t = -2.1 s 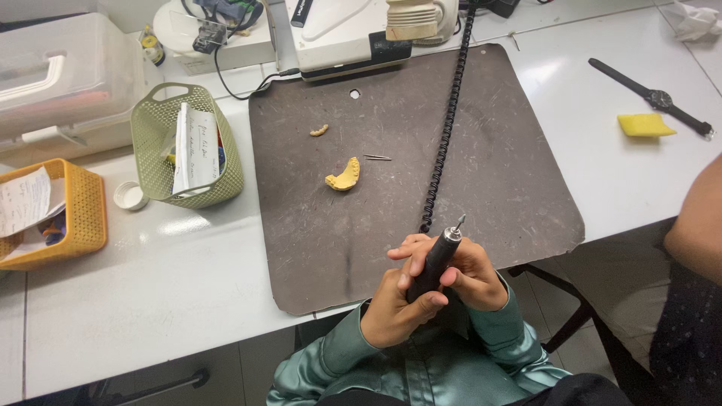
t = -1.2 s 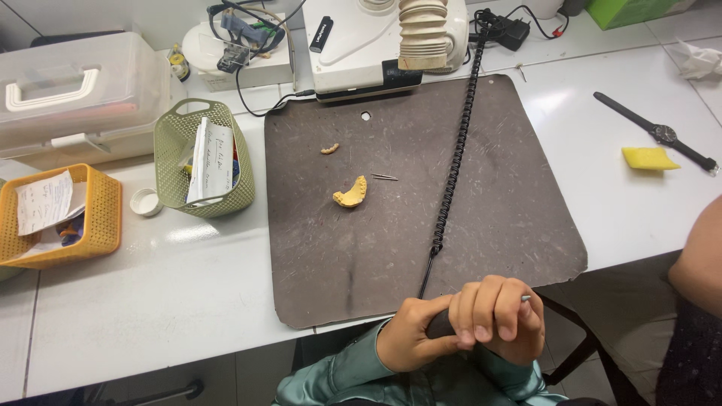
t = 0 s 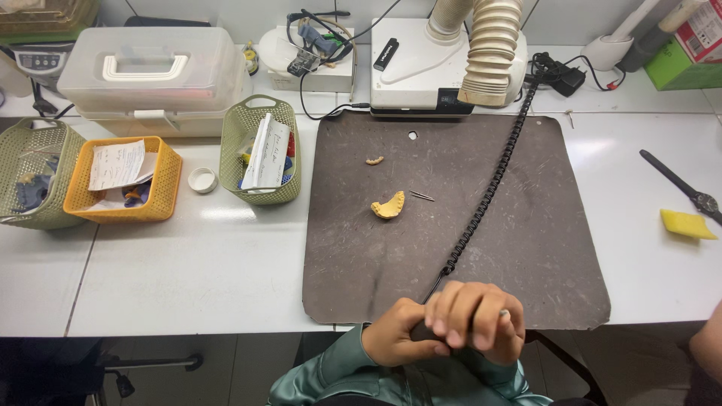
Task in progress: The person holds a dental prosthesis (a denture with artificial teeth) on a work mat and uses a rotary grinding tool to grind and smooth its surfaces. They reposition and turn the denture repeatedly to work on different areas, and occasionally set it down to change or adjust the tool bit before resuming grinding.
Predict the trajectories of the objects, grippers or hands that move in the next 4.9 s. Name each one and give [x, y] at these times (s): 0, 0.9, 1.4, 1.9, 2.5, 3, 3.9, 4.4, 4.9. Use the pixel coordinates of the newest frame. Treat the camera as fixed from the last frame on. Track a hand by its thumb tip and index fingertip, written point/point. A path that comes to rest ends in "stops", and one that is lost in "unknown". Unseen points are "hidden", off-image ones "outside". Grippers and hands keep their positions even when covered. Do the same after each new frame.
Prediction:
black rotary handpiece: [449, 327] [438, 297] [441, 314] [459, 319] [445, 329] [445, 327] [435, 327] [448, 331] [460, 333]
metal bur with thick head: hidden [470, 247] [494, 279] [520, 291] [475, 305] [478, 295] [493, 308] [502, 315] [521, 316]
left hand: [446, 352]/[448, 336] [422, 307]/[423, 341] [445, 338]/[438, 343] [467, 342]/[455, 325] [427, 354]/[430, 363] [433, 359]/[434, 362] [447, 349]/[446, 325] [456, 357]/[452, 332] [464, 359]/[461, 334]
right hand: [507, 318]/[482, 344] [454, 310]/[423, 297] [493, 283]/[471, 300] [519, 296]/[503, 314] [467, 328]/[439, 319] [460, 350]/[437, 327] [491, 309]/[473, 329] [502, 317]/[483, 331] [515, 328]/[498, 336]

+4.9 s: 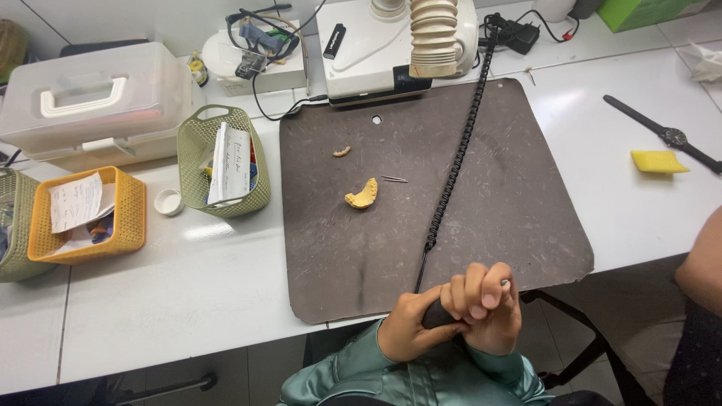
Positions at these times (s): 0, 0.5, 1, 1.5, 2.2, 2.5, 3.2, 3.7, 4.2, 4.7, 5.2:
black rotary handpiece: [456, 307] [496, 311] [499, 309] [432, 311] [388, 279] [380, 274] [381, 276] [382, 277] [383, 271] [385, 268] [394, 276]
metal bur with thick head: [507, 281] hidden hidden hidden [410, 167] [414, 162] [421, 151] stops
thin metal bur: [394, 177] [394, 177] [394, 177] [394, 177] [394, 177] [394, 177] hidden hidden hidden hidden [398, 224]
left hand: [464, 331]/[458, 307] [494, 341]/[480, 314] [496, 343]/[485, 321] [441, 334]/[435, 329] [395, 295]/[402, 300] [386, 289]/[394, 296] [392, 290]/[399, 297] [394, 290]/[400, 296] [395, 282]/[400, 291] [396, 280]/[401, 290] [407, 288]/[408, 294]
right hand: [507, 292]/[491, 303] [568, 299]/[553, 319] [571, 294]/[558, 316] outside [414, 178]/[398, 162] [401, 176]/[401, 168] [401, 182]/[401, 174] [405, 179]/[393, 169] [407, 178]/[396, 168] [408, 177]/[410, 168] [403, 209]/[400, 203]

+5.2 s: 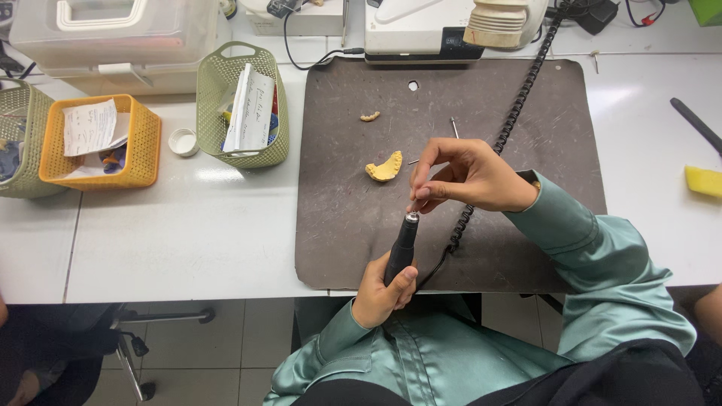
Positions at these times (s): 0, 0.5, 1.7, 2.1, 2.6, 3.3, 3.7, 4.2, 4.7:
black rotary handpiece: [400, 255] [405, 257] [412, 259] [424, 264] [426, 268] [440, 296] [441, 266] [454, 244] [468, 278]
thin metal bur: [415, 205] [422, 213] [426, 213] [442, 225] [445, 230] hidden hidden [468, 210] [481, 250]
left hand: [411, 269]/[411, 275] [416, 273]/[415, 277] [420, 281]/[423, 283] [432, 287]/[432, 286] [431, 291]/[438, 295] [460, 310]/[458, 298] [446, 288]/[448, 286] [463, 276]/[465, 262] [480, 327]/[490, 316]
right hand: [424, 191]/[421, 184] [438, 207]/[431, 199] [445, 206]/[434, 201] [463, 209]/[452, 210] [459, 222]/[448, 223] [497, 278]/[485, 304] [477, 228]/[442, 252] [435, 265]/[423, 235] [525, 323]/[443, 331]

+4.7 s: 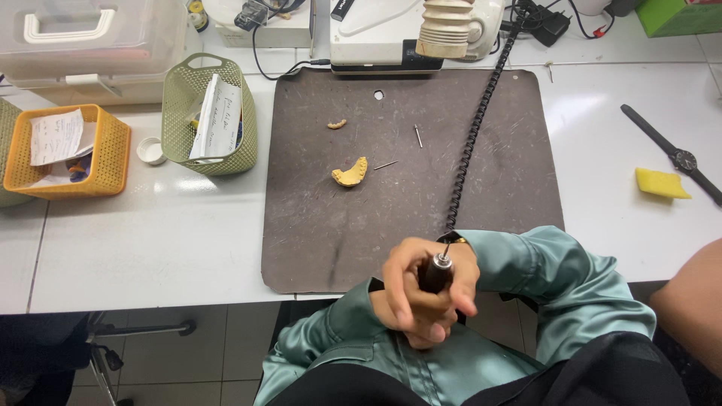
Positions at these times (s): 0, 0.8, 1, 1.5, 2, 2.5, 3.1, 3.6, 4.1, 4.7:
black rotary handpiece: [433, 279] [436, 298] [422, 288] [426, 288] [427, 283] [434, 282] [409, 298] [383, 285] [385, 323] [411, 297]
thin metal bur: [446, 250] [450, 290] [427, 270] [428, 269] [436, 266] [445, 268] [411, 283] [382, 271] [381, 323] [415, 285]
left hand: [451, 327]/[462, 316] [406, 364]/[448, 321] [418, 373]/[423, 326] [396, 346]/[427, 325] [355, 326]/[376, 338] [450, 292]/[448, 260] [418, 336]/[452, 305] [355, 349]/[383, 326] [429, 345]/[400, 347] [390, 341]/[401, 298]
right hand: [473, 316]/[399, 327] [427, 348]/[402, 354] [435, 329]/[403, 335] [473, 293]/[409, 338] [450, 309]/[390, 320] [442, 331]/[395, 322] [455, 339]/[410, 369] [394, 300]/[369, 340] [439, 350]/[400, 384] [415, 349]/[389, 365]

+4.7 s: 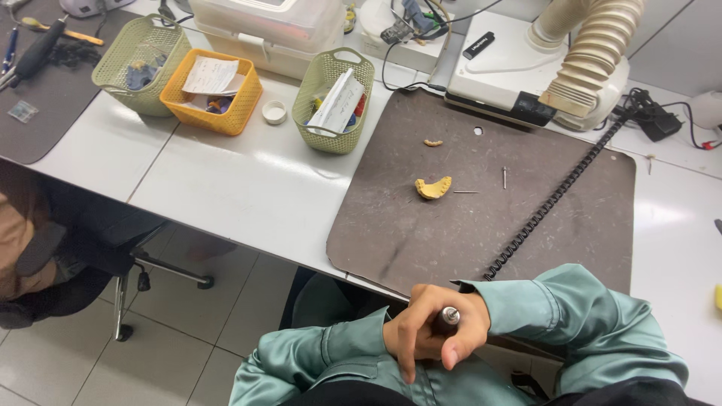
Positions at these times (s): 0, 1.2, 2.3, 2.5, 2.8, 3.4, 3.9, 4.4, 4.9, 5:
black rotary handpiece: [444, 323] [455, 286] [496, 269] [508, 246] [475, 221] [456, 248] stops
thin metal bur: [452, 312] [463, 247] [513, 195] [483, 173] [466, 157] [455, 185] [451, 192] [455, 189] stops
left hand: [401, 362]/[428, 323] [475, 344]/[442, 335] [449, 314]/[458, 273] [422, 232]/[428, 207] [423, 210]/[421, 190] [415, 218]/[418, 208] [416, 219]/[417, 212] [415, 219]/[419, 211] [421, 208]/[421, 203] [421, 202]/[421, 200]
right hand: [450, 362]/[412, 372] [508, 242]/[403, 229] [462, 268]/[485, 235] [475, 227]/[478, 203] [445, 198]/[460, 188] [430, 225]/[438, 219] [429, 230]/[437, 225] [430, 230]/[439, 224] stops

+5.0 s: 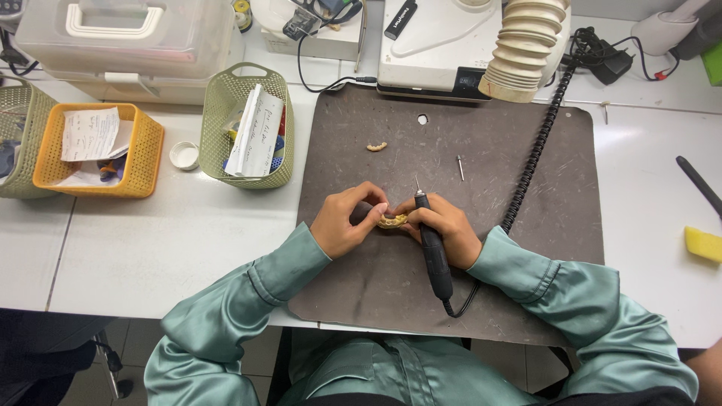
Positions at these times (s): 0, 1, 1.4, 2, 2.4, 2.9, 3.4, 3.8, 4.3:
black rotary handpiece: [433, 248] [455, 250] [494, 255] [513, 309] [520, 316] [524, 315] [527, 320] [532, 326] [536, 337]
thin metal bur: [417, 182] [442, 179] [431, 192] [438, 239] [441, 248] [447, 246] [453, 255] [457, 262] [453, 271]
yellow dental cast: [391, 221] [400, 238] [400, 238] [400, 238] [400, 238] [400, 238] [400, 238] [400, 238] hidden
tiny artificial tooth piece: hidden [375, 206] [376, 200] [421, 220] [423, 228] [430, 230] [433, 237] [434, 243] [435, 251]
left hand: [383, 208]/[382, 203] [373, 206]/[370, 202] [372, 198]/[374, 190] [415, 221]/[421, 217] [420, 236]/[418, 222] [420, 238]/[419, 219] [422, 241]/[423, 226] [423, 247]/[427, 233] [423, 254]/[428, 239]
right hand: [405, 231]/[409, 222] [424, 256]/[436, 222] [459, 253]/[434, 206] [450, 285]/[460, 258] [459, 284]/[464, 268] [463, 283]/[466, 267] [469, 295]/[472, 274] [470, 298]/[475, 282] [467, 297]/[477, 293]

